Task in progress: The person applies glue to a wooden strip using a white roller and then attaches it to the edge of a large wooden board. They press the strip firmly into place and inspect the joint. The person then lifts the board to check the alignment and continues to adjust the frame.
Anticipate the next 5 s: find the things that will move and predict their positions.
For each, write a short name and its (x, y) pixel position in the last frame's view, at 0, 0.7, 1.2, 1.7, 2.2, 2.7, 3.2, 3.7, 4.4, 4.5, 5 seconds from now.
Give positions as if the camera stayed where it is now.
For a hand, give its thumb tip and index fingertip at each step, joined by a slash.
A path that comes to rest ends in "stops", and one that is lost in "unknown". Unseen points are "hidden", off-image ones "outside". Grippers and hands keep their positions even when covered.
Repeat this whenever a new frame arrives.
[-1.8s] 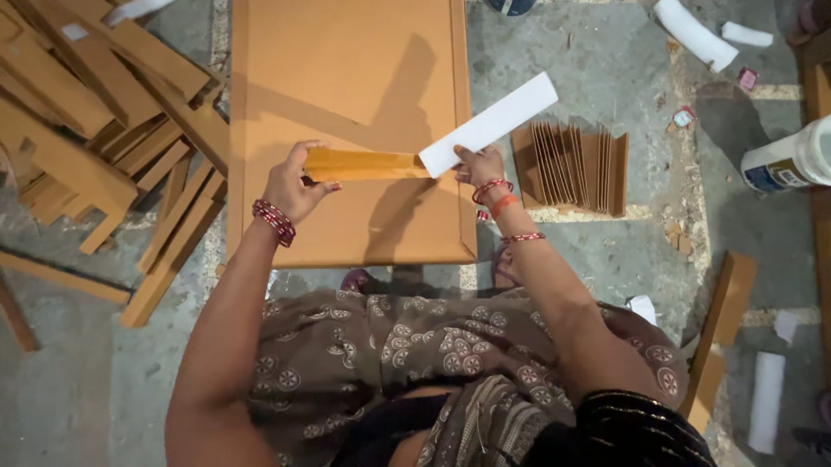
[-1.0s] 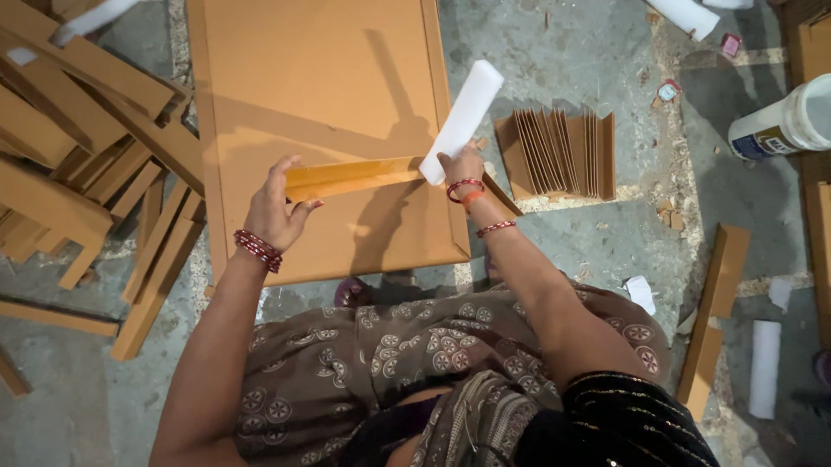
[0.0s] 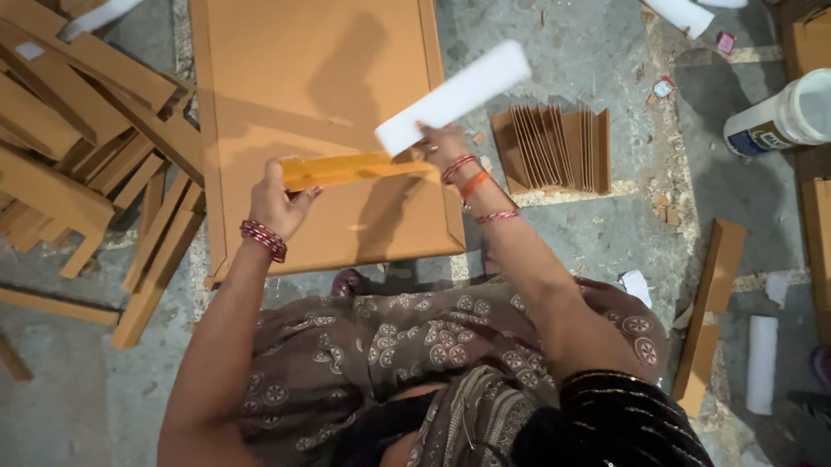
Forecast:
brown angled cardboard strip: (358, 169) (344, 158) (345, 159) (345, 160) (341, 159) (345, 159) (340, 159) (344, 152) (319, 159) (347, 160) (341, 162)
white foam strip: (453, 99) (468, 148) (423, 138) (488, 107) (448, 119) (431, 125) (447, 107) (466, 127) (394, 138) (403, 118) (461, 109)
left hand: (317, 189)/(293, 163) (301, 171)/(276, 151) (314, 172)/(289, 150) (300, 182)/(276, 156) (290, 179)/(268, 137) (299, 177)/(283, 140) (298, 180)/(280, 171) (293, 171)/(275, 151) (306, 173)/(285, 162) (306, 178)/(286, 163) (293, 186)/(274, 160)
right hand: (417, 123)/(418, 123) (433, 155)/(435, 151) (383, 150)/(389, 149) (451, 125)/(455, 125) (432, 155)/(448, 145) (394, 157)/(398, 153) (408, 131)/(410, 134) (434, 139)/(440, 136) (358, 155)/(362, 151) (362, 144)/(365, 144) (438, 146)/(451, 134)

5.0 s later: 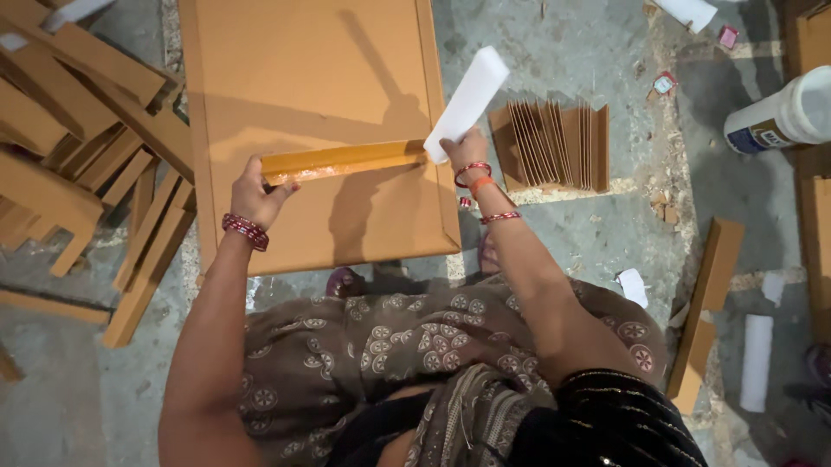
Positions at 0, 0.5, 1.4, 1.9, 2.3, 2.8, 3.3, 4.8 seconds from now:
brown angled cardboard strip: (344, 161) (342, 157) (345, 159) (345, 165) (367, 166) (351, 164) (303, 169) (357, 158)
white foam strip: (466, 105) (439, 110) (452, 102) (426, 100) (379, 97) (459, 122) (385, 150) (463, 98)
left hand: (294, 185)/(275, 158) (288, 180)/(273, 160) (294, 181)/(280, 163) (312, 183)/(290, 170) (328, 193)/(306, 166) (315, 187)/(305, 166) (327, 179)/(312, 163) (313, 178)/(300, 161)
right hand: (441, 143)/(455, 130) (437, 149)/(447, 134) (437, 143)/(453, 126) (397, 145)/(402, 147) (348, 156)/(351, 156) (420, 146)/(425, 140) (338, 167)/(342, 166) (441, 136)/(456, 124)

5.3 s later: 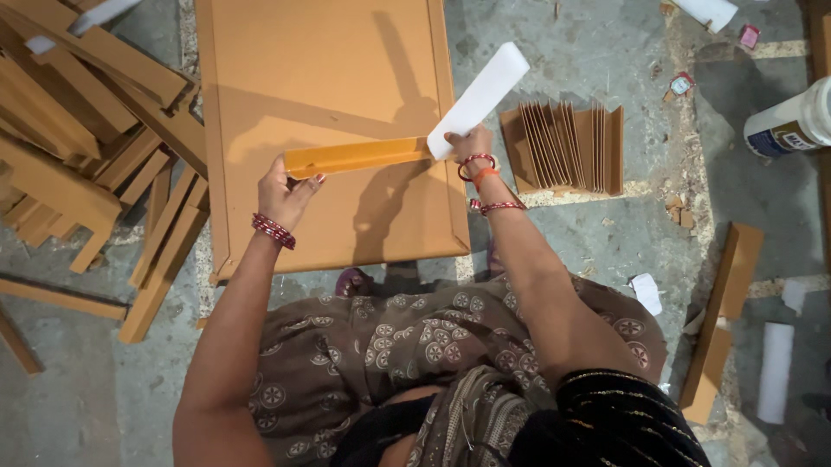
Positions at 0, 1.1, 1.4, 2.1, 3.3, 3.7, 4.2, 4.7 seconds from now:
brown angled cardboard strip: (360, 156) (357, 157) (361, 156) (357, 159) (365, 169) (350, 183) (351, 167) (353, 151)
white foam strip: (478, 100) (441, 86) (497, 80) (486, 94) (361, 142) (365, 168) (424, 146) (497, 140)
left hand: (318, 175)/(308, 158) (316, 180)/(306, 166) (313, 182)/(303, 166) (309, 186)/(301, 165) (324, 197)/(310, 173) (323, 199)/(315, 174) (320, 193)/(306, 161) (308, 167)/(296, 153)
right hand: (446, 135)/(455, 131) (400, 120)/(405, 118) (461, 118)/(474, 112) (455, 131)/(466, 122) (343, 182)/(340, 173) (349, 180)/(344, 169) (404, 166)/(405, 152) (465, 154)/(467, 153)

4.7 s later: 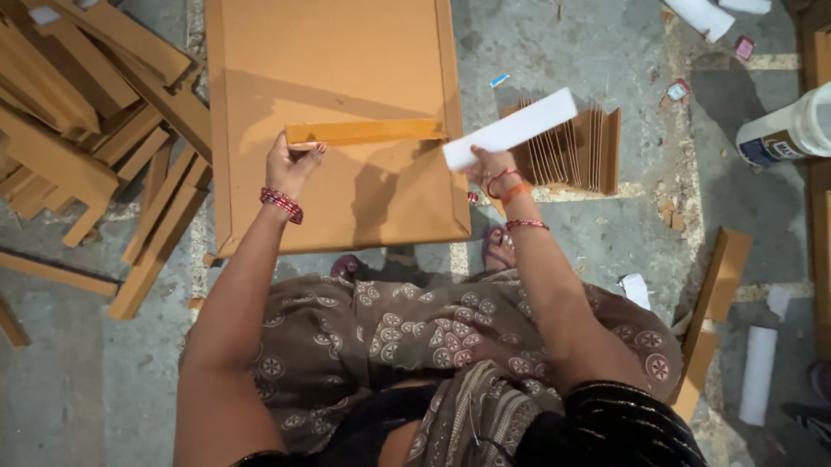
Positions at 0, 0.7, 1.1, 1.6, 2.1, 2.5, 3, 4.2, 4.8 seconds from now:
brown angled cardboard strip: (366, 132) (370, 130) (364, 129) (388, 132) (397, 135) (419, 131) (438, 107) (448, 105) (444, 57)
white foam strip: (509, 130) (498, 132) (444, 124) (561, 88) (568, 223) (591, 230) (591, 230) hidden hidden
left hand: (321, 145)/(309, 131) (320, 144)/(309, 138) (321, 143)/(312, 134) (337, 149)/(327, 130) (346, 149)/(337, 128) (379, 140)/(370, 114) (442, 130)/(429, 88) (426, 54)/(422, 35) (463, 100)/(417, 16)
right hand: (473, 145)/(475, 145) (465, 142)/(458, 148) (414, 152)/(414, 146) (546, 93)/(522, 90) (576, 186)/(554, 188) (536, 125)/(539, 124) (437, 141)/(442, 91) (455, 130)/(473, 48) (447, 100)/(456, 52)

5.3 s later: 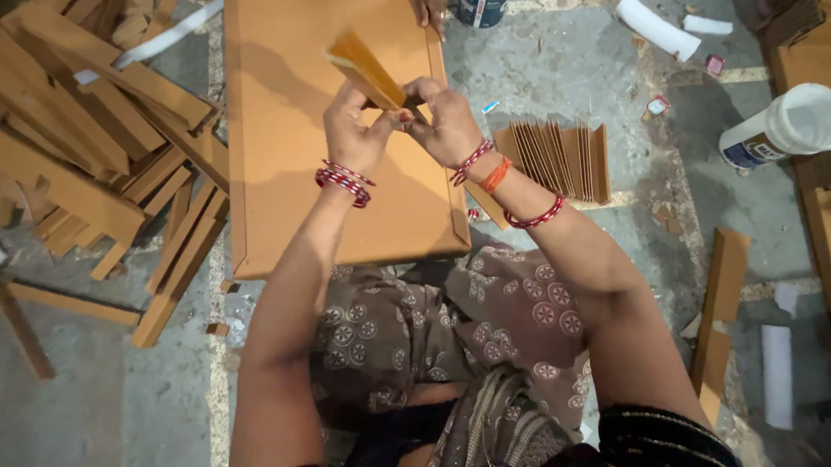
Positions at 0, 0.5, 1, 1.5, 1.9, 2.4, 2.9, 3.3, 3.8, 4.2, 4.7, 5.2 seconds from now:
brown angled cardboard strip: (383, 88) (367, 83) (367, 79) (371, 78) (362, 75) (377, 67) (366, 66) (343, 65) (370, 62) (375, 64) (327, 66) (360, 83)
left hand: (397, 108)/(389, 93) (375, 92)/(371, 75) (386, 91)/(370, 69) (391, 109)/(389, 87) (378, 94)/(376, 82) (401, 117)/(394, 91) (384, 111)/(378, 99) (375, 100)/(365, 86) (403, 125)/(397, 117) (405, 120)/(400, 112) (381, 103)/(366, 75) (395, 109)/(392, 98)
right hand: (398, 120)/(405, 94) (387, 151)/(388, 80) (402, 143)/(402, 100) (399, 133)/(404, 109) (391, 139)/(389, 93) (406, 130)/(399, 106) (397, 136)/(395, 119) (409, 156)/(404, 121) (407, 140)/(409, 118) (405, 138)/(411, 127) (415, 152)/(411, 90) (399, 133)/(406, 122)

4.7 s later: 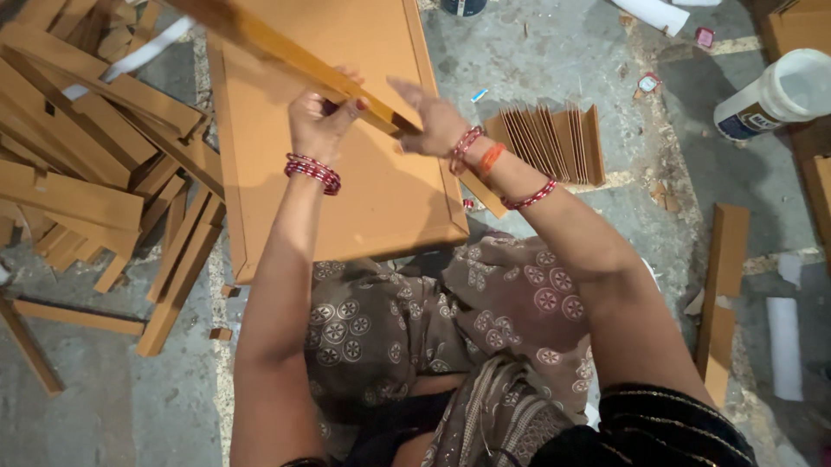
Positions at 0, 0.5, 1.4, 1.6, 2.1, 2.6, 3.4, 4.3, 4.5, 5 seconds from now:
brown angled cardboard strip: (305, 65) (340, 79) (363, 99) (364, 100) (372, 111) (362, 113) (357, 109) (354, 78) (329, 65) (328, 73)
left hand: (362, 98)/(346, 71) (377, 103)/(374, 92) (368, 96)/(365, 80) (375, 97)/(371, 85) (347, 86)/(326, 53) (334, 79)/(325, 74) (344, 88)/(341, 80) (377, 106)/(367, 96) (353, 90)/(346, 80) (350, 86)/(335, 76)
right hand: (401, 145)/(392, 83) (383, 127)/(389, 116) (373, 119)/(381, 109) (382, 116)/(392, 106) (378, 132)/(386, 117) (373, 136)/(383, 123) (371, 149)/(364, 80) (374, 114)/(395, 116) (373, 138)/(378, 80) (386, 145)/(391, 126)

